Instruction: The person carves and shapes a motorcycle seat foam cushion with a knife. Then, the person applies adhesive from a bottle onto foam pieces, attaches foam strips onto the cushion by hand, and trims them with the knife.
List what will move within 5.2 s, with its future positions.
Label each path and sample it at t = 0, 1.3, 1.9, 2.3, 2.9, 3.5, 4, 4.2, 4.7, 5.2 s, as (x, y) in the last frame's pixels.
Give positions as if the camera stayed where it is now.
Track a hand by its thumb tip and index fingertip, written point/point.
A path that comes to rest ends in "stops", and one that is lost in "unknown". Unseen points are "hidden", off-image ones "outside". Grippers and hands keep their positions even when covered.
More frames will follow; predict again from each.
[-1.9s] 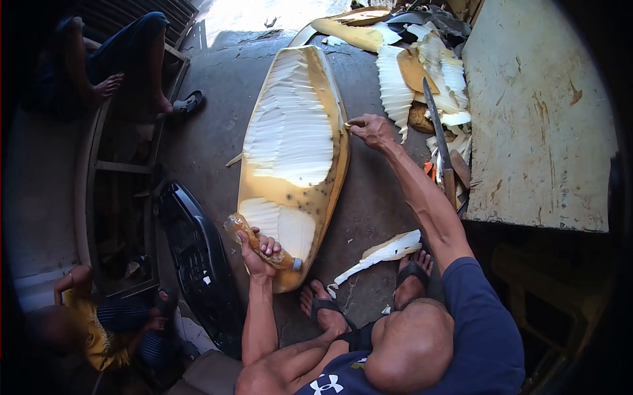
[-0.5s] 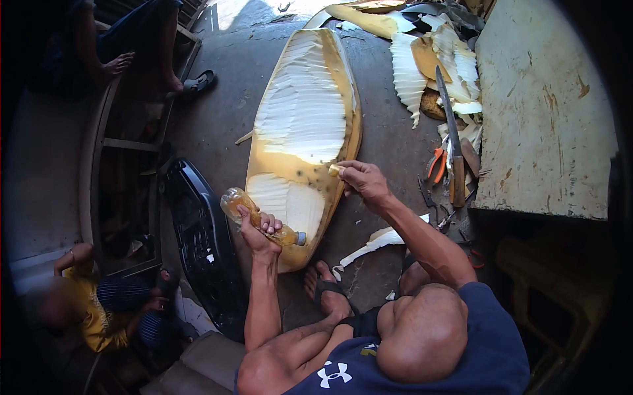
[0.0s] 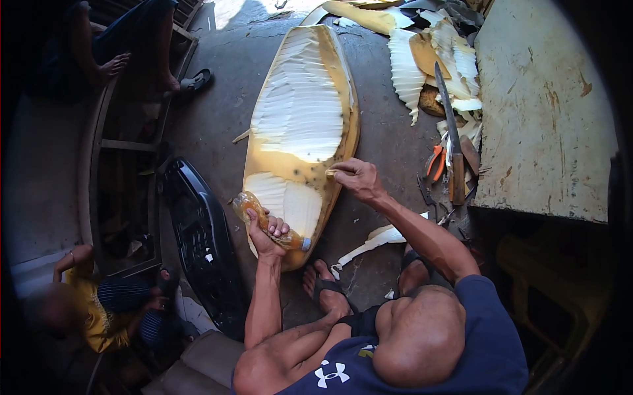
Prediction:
plastic bottle of amber glue: (269, 221) (268, 224) (268, 224) (260, 219) (257, 218) (264, 220) (258, 214) (254, 215) (263, 219) (264, 218)
small foam applicator piece: (331, 173) (316, 231) (327, 220) (322, 241) (335, 182) (340, 197) (329, 229) (320, 235) (354, 137) (345, 176)
left hand: (244, 210)/(265, 212) (242, 211)/(263, 211) (242, 213)/(263, 213) (233, 208)/(255, 207) (231, 209)/(256, 211) (236, 211)/(258, 212) (228, 206)/(250, 205) (223, 208)/(247, 206) (232, 211)/(256, 211) (235, 208)/(258, 208)
right hand: (333, 182)/(331, 175) (323, 235)/(319, 226) (334, 218)/(331, 211) (328, 244)/(323, 236) (338, 185)/(334, 182) (345, 194)/(342, 186) (333, 231)/(331, 228) (318, 233)/(314, 233) (356, 138)/(353, 137) (349, 179)/(346, 172)

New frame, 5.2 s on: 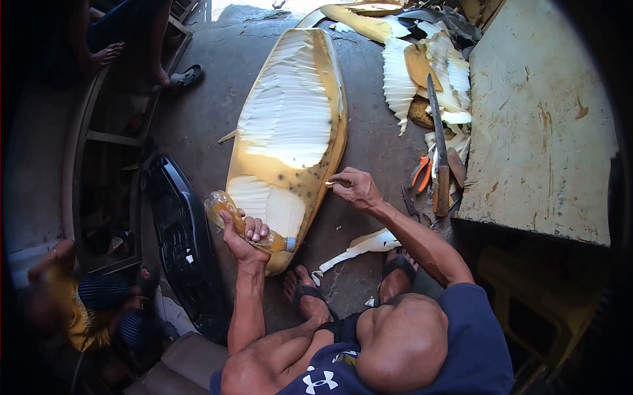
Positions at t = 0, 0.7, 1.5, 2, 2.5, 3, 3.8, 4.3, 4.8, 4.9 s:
plastic bottle of amber glue: (247, 223) (253, 223) (248, 226) (240, 230) (227, 231) (228, 234) (226, 237) (215, 235) (265, 249) (265, 246)
small foam applicator piece: (330, 184) (351, 120) (320, 182) (308, 228) (297, 244) (320, 166) (332, 147) (341, 145) (363, 185) (355, 190)
left hand: (218, 211)/(241, 213) (222, 211)/(245, 214) (218, 214)/(242, 217) (210, 220)/(234, 220) (195, 226)/(222, 223) (198, 230)/(224, 227) (195, 228)/(219, 226) (186, 225)/(208, 224) (245, 230)/(266, 235) (243, 230)/(264, 233)
right hand: (334, 186)/(331, 179) (352, 126)/(351, 121) (322, 192)/(320, 184) (316, 217)/(314, 209) (291, 242)/(289, 239) (322, 166)/(323, 159) (335, 150)/(334, 141) (343, 142)/(343, 138) (363, 183)/(359, 173) (355, 190)/(353, 177)

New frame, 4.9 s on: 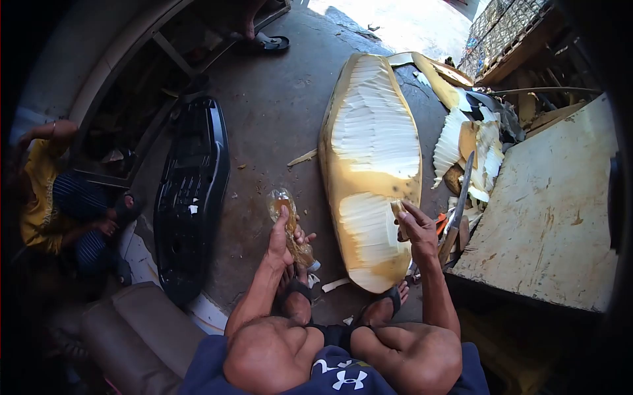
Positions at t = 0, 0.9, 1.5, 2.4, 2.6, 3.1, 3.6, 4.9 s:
plastic bottle of amber glue: (292, 230) (249, 191) stops
small foam applicator piece: (399, 214) (309, 220) (311, 214) (314, 207) (315, 216) (311, 199) (328, 189) hidden
left hand: (279, 206)/(296, 218) (235, 176)/(251, 188) (231, 182)/(250, 195) (230, 180)/(250, 191) (229, 179)/(248, 187) (233, 177)/(251, 189) (231, 180)/(250, 192) (236, 180)/(253, 195)
right hand: (402, 214)/(399, 204) (311, 215)/(302, 216) (321, 163)/(328, 161) (318, 213)/(320, 209) (311, 211)/(309, 216) (314, 194)/(311, 199) (332, 187)/(331, 186) (317, 161)/(327, 161)

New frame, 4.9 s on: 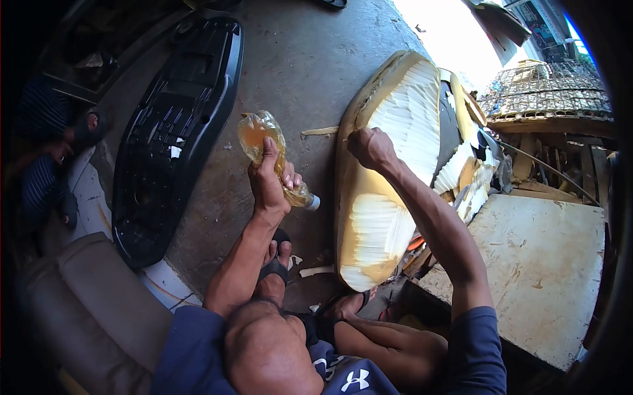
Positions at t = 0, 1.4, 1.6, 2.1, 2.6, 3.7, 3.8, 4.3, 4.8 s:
plastic bottle of amber glue: (275, 161) (255, 164) (248, 163) (256, 164) (260, 163) (200, 153) (176, 147) (157, 163) (157, 163)
small foam applicator piece: hidden hidden hidden hidden hidden (368, 207) (422, 202) (427, 239) (470, 163)
carved foam seat cushion: (387, 170) (387, 170) (387, 170) (387, 170) (387, 170) (387, 170) (387, 170) (387, 170) (369, 159)
left hand: (262, 138)/(278, 164) (229, 139)/(252, 153) (223, 142)/(245, 155) (232, 138)/(254, 153) (234, 141)/(256, 153) (172, 129)/(190, 135) (159, 123)/(175, 127) (232, 158)/(218, 139) (317, 208)/(291, 186)
right hand: (346, 144)/(356, 148) (331, 198)/(332, 198) (338, 143)/(344, 144) (347, 117)/(352, 115) (362, 124)/(366, 127) (367, 216)/(365, 201) (417, 208)/(419, 195) (426, 241)/(429, 232) (462, 160)/(478, 162)

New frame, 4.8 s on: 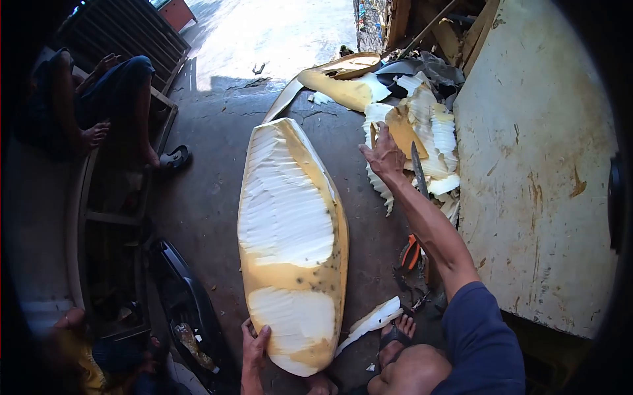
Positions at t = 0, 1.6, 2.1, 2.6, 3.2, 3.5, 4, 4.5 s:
small foam applicator piece: (374, 136) hidden (386, 118) (308, 357) (346, 240) (359, 239) (369, 255) (364, 222)
long curved foam strip: (326, 71) hidden (349, 88) (326, 216) (326, 243) (333, 241) (352, 256) (355, 219)

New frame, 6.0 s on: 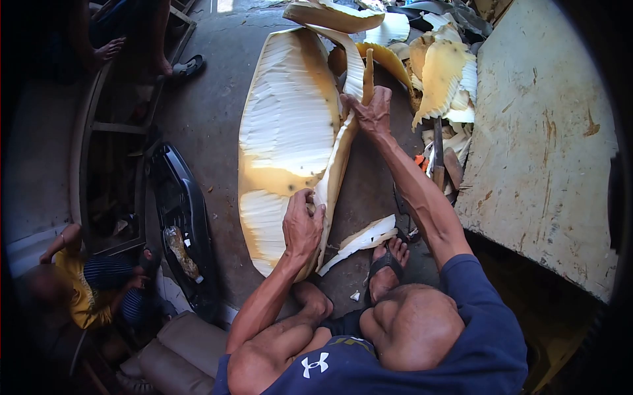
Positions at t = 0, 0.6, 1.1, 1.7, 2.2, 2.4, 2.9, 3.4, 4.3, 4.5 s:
small foam applicator piece: (369, 77) (368, 77) (364, 75) (357, 75) (353, 76) (355, 76) (360, 71) (361, 67) (380, 81) (404, 131)
left hand: (322, 208)/(310, 193) (333, 212)/(333, 187) (333, 213)/(332, 187) (334, 214)/(331, 187) (324, 238)/(312, 206) (311, 239)/(298, 214) (324, 226)/(317, 223) (325, 223)/(317, 223) (341, 201)/(343, 170) (342, 187)/(345, 164)
right hand: (339, 99)/(369, 94) (343, 98)/(371, 92) (339, 96)/(367, 90) (333, 93)/(358, 89) (330, 94)/(355, 89) (330, 94)/(355, 90) (337, 86)/(358, 85) (337, 86)/(362, 81) (359, 96)/(377, 98) (398, 142)/(409, 143)

